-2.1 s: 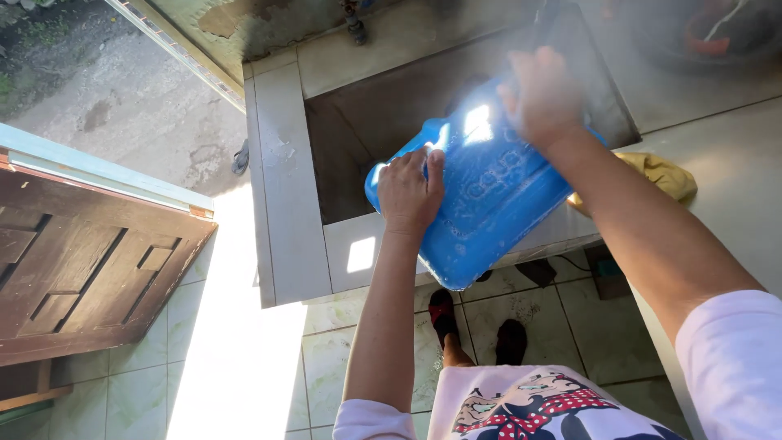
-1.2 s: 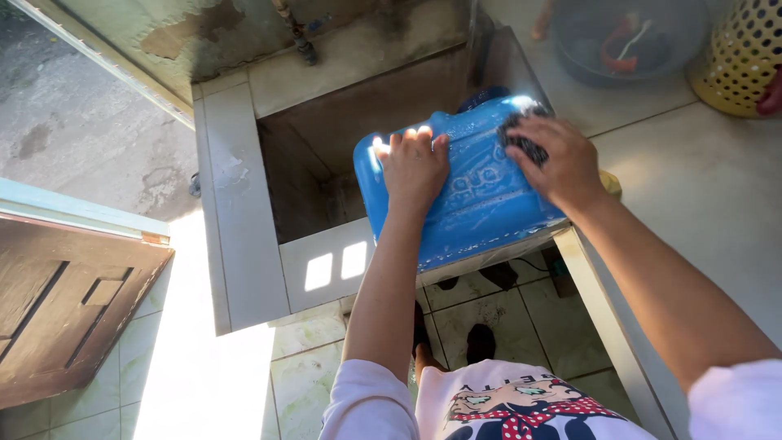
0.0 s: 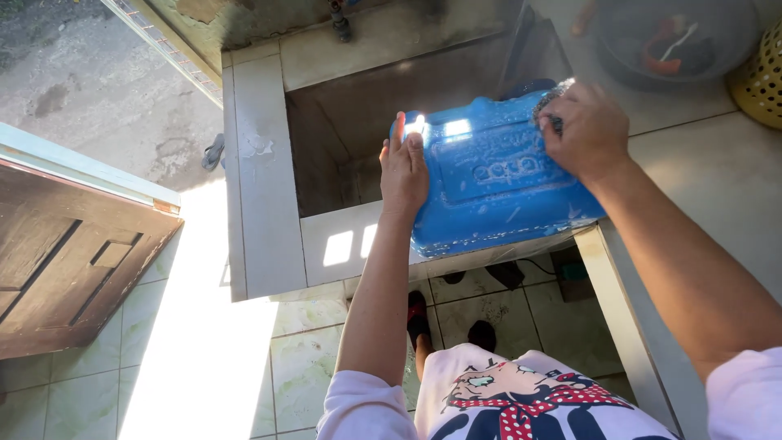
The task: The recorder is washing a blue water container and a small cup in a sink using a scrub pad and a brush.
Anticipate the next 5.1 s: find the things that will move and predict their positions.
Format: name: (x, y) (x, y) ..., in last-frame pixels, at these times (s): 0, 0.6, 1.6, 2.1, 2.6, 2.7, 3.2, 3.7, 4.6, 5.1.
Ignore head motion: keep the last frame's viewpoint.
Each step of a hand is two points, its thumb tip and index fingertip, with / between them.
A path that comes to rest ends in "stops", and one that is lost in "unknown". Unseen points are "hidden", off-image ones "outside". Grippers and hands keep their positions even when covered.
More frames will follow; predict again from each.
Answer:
blue plastic water container: (501, 175) (498, 171) (505, 168) (520, 158) (527, 155) (521, 156) (522, 152) (516, 170) (460, 169) (450, 161)
steel wool scrub pad: (552, 110) (511, 183) (472, 158) (460, 134) (473, 108) (451, 111) (463, 135) (638, 126) (427, 30) (445, 53)
dark blue cup-shaped cap: (533, 88) hidden hidden hidden hidden hidden hidden (547, 77) hidden hidden
left hand: (412, 132)/(419, 135) (398, 127)/(392, 112) (422, 140)/(411, 126) (424, 134)/(416, 121) (425, 132)/(419, 123) (421, 132)/(420, 124) (427, 134)/(419, 116) (441, 154)/(396, 128) (460, 203)/(374, 118) (449, 167)/(376, 88)
right hand: (538, 116)/(541, 115) (506, 208)/(503, 199) (458, 185)/(462, 173) (443, 169)/(442, 143) (446, 141)/(448, 120) (433, 141)/(432, 122) (453, 167)/(450, 149) (622, 115)/(625, 94) (423, 57)/(410, 25) (433, 99)/(427, 68)

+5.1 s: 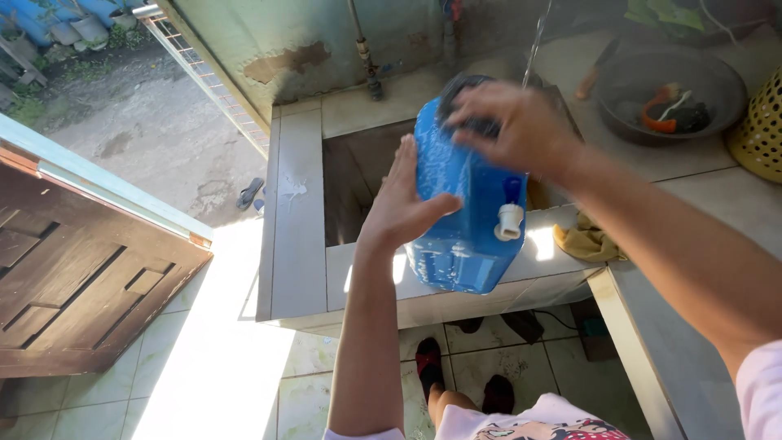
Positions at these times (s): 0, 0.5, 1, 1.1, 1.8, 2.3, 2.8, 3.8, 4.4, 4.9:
blue plastic water container: (470, 196) (480, 183) (466, 175) (465, 171) (404, 189) (459, 191) (443, 190) (417, 232) (421, 225) (421, 225)
steel wool scrub pad: (470, 108) (518, 135) (511, 135) (519, 164) (468, 152) (488, 142) (482, 149) (467, 154) (489, 142) (492, 154)
dark blue cup-shaped cap: hidden (509, 82) (492, 70) (496, 70) (341, 122) (388, 149) (391, 131) hidden (490, 200) (495, 204)
left hand: (470, 199)/(411, 133) (477, 179)/(419, 106) (470, 152)/(409, 97) (466, 151)/(406, 95) (338, 216)/(311, 193) (377, 219)/(373, 204) (411, 155)/(408, 157) (422, 157)/(420, 167) (434, 154)/(431, 166) (449, 148)/(437, 164)
right hand: (458, 143)/(455, 119) (505, 170)/(512, 152) (502, 179)/(500, 164) (508, 198)/(506, 182) (450, 170)/(454, 152) (485, 143)/(483, 128) (476, 174)/(471, 160) (441, 179)/(442, 159) (477, 138)/(479, 139) (480, 153)/(485, 153)

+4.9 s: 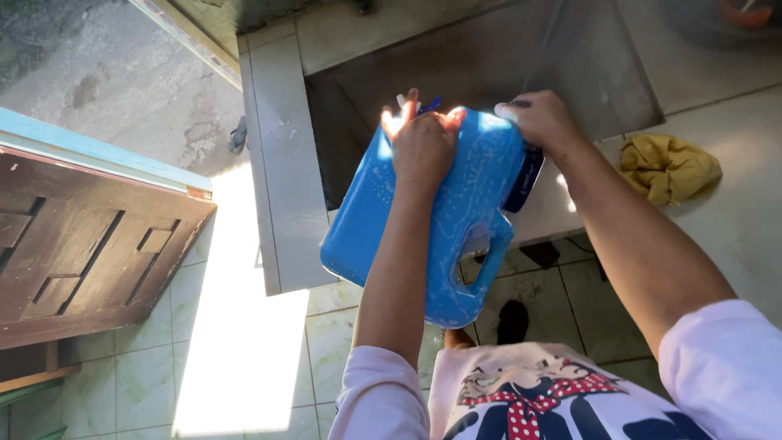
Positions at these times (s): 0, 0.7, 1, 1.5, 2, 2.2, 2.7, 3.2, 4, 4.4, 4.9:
blue plastic water container: (434, 210) (435, 223) (445, 206) (482, 193) (485, 187) (503, 176) (499, 163) (497, 150) (569, 151) (576, 170) (555, 167)
steel wool scrub pad: (518, 108) (409, 137) (455, 173) (486, 98) (495, 97) (454, 112) (525, 122) (538, 72) (629, 94) (560, 117) (533, 114)
dark blue cup-shaped cap: (524, 180) (550, 194) (563, 210) (552, 250) (549, 241) (596, 232) (542, 235) (568, 220) (456, 248) (452, 260) hidden
left hand: (463, 111)/(447, 128) (380, 131)/(388, 142) (403, 120)/(404, 148) (417, 174)/(386, 135) (387, 172)/(366, 151) (402, 140)/(372, 127) (410, 128)/(381, 111) (392, 184)/(391, 183) (574, 191)/(521, 159) (548, 216)/(514, 178) (480, 208)/(480, 201)
right hand: (503, 108)/(508, 105) (408, 175)/(404, 153) (450, 209)/(437, 185) (478, 103)/(480, 81) (487, 107)/(487, 83) (443, 140)/(442, 112) (506, 151)/(510, 129) (531, 74)/(536, 52) (590, 113)/(619, 67) (536, 160)/(542, 125) (511, 149)/(523, 116)

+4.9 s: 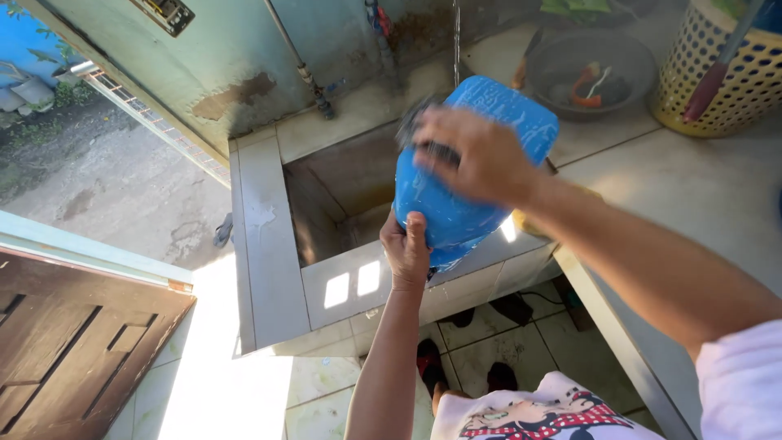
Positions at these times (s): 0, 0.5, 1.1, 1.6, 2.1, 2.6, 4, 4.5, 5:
blue plastic water container: (467, 181) (470, 203) (460, 211) (455, 197) (468, 147) (462, 127) (445, 117) (417, 134) (421, 134)
steel wool scrub pad: (428, 134) (461, 131) (525, 118) (545, 129) (562, 131) (509, 94) (595, 76) stops
dark blue cup-shaped cap: hidden hidden hidden hidden hidden (395, 159) (466, 169) (472, 152) (477, 106)
left hand: (415, 214)/(423, 218) (374, 250)/(399, 225) (362, 253)/(397, 221) (356, 242)/(386, 213) (368, 147)/(392, 142) (456, 80)/(438, 106) (385, 171)/(408, 154) (372, 194)/(392, 156) (400, 119)/(417, 112)
right hand: (418, 159)/(423, 138) (446, 167)/(439, 127) (518, 123)/(521, 113) (545, 138)/(547, 133) (548, 124)/(552, 118) (495, 84)/(499, 72) (426, 113)/(430, 85) (487, 121)/(480, 146) (472, 127)/(492, 120)

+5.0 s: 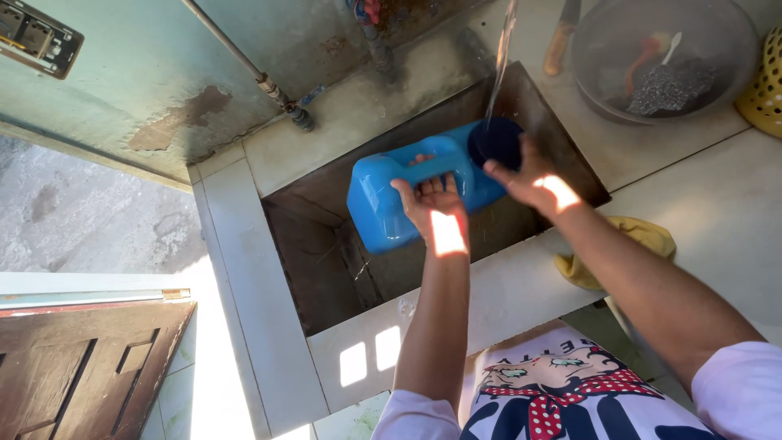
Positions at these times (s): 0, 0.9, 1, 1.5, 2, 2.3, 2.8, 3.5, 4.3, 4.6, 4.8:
blue plastic water container: (422, 183) (462, 210) (467, 201) (483, 196) (440, 191) (414, 214) (413, 214) (407, 251) (388, 256) stops
dark blue cup-shaped cap: (495, 143) (499, 133) (501, 118) (510, 128) (479, 138) (464, 178) (460, 182) (475, 156) (486, 157) (480, 173) (477, 170)
orange dish brush: (643, 59) (643, 59) (643, 59) (643, 59) (643, 59) (643, 59) (643, 59) (643, 59) (642, 79) (642, 87) (617, 85)
left hand: (393, 183)/(414, 160) (443, 183)/(424, 147) (453, 178)/(435, 154) (481, 170)/(465, 156) (436, 184)/(435, 166) (405, 207)/(411, 189) (405, 206)/(412, 194) (433, 227)/(417, 221) (485, 148)/(485, 145) (472, 160)/(475, 164) (461, 158)/(469, 159)
right hand: (488, 166)/(512, 141) (450, 184)/(440, 165) (459, 178)/(442, 154) (504, 103)/(512, 98) (465, 158)/(481, 109) (452, 163)/(456, 152) (433, 186)/(468, 153) (470, 176)/(470, 125) (649, 84)/(657, 73) (640, 71)/(632, 66) (623, 80)/(612, 76)

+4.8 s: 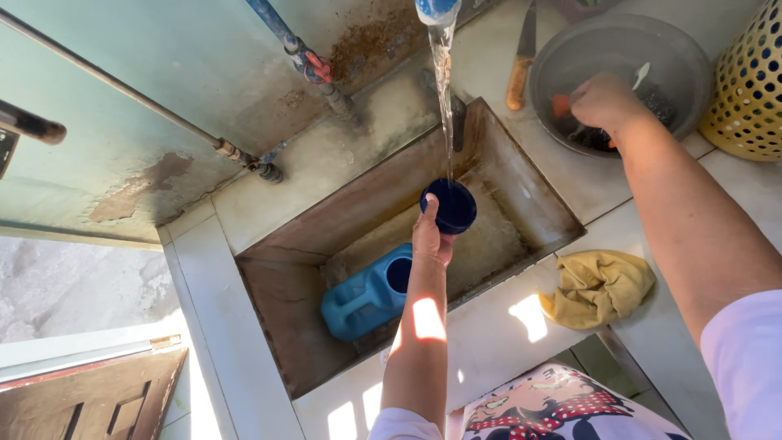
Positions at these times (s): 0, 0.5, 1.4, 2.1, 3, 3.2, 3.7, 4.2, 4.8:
dark blue cup-shaped cap: (448, 207) (469, 216) (490, 216) (501, 216) (492, 255) (497, 257) (485, 265) (493, 255) (481, 260)
orange dish brush: (574, 112) (470, 219) (487, 236) (539, 222) (532, 246) (517, 265) (535, 230) (519, 260) (527, 247)
left hand: (430, 198)/(439, 195) (433, 211)/(461, 203) (452, 202)/(477, 200) (504, 226)/(509, 214) (478, 218)/(462, 243) (489, 216)/(473, 238) (480, 222)/(474, 237) (482, 217)/(477, 226) (467, 220)/(467, 223)
right hand: (579, 107)/(568, 103) (480, 223)/(479, 212) (501, 246)/(507, 235) (549, 228)/(548, 214) (538, 251)/(541, 234) (520, 252)/(547, 254) (548, 209)/(578, 225) (526, 228)/(563, 244) (538, 214)/(574, 237)

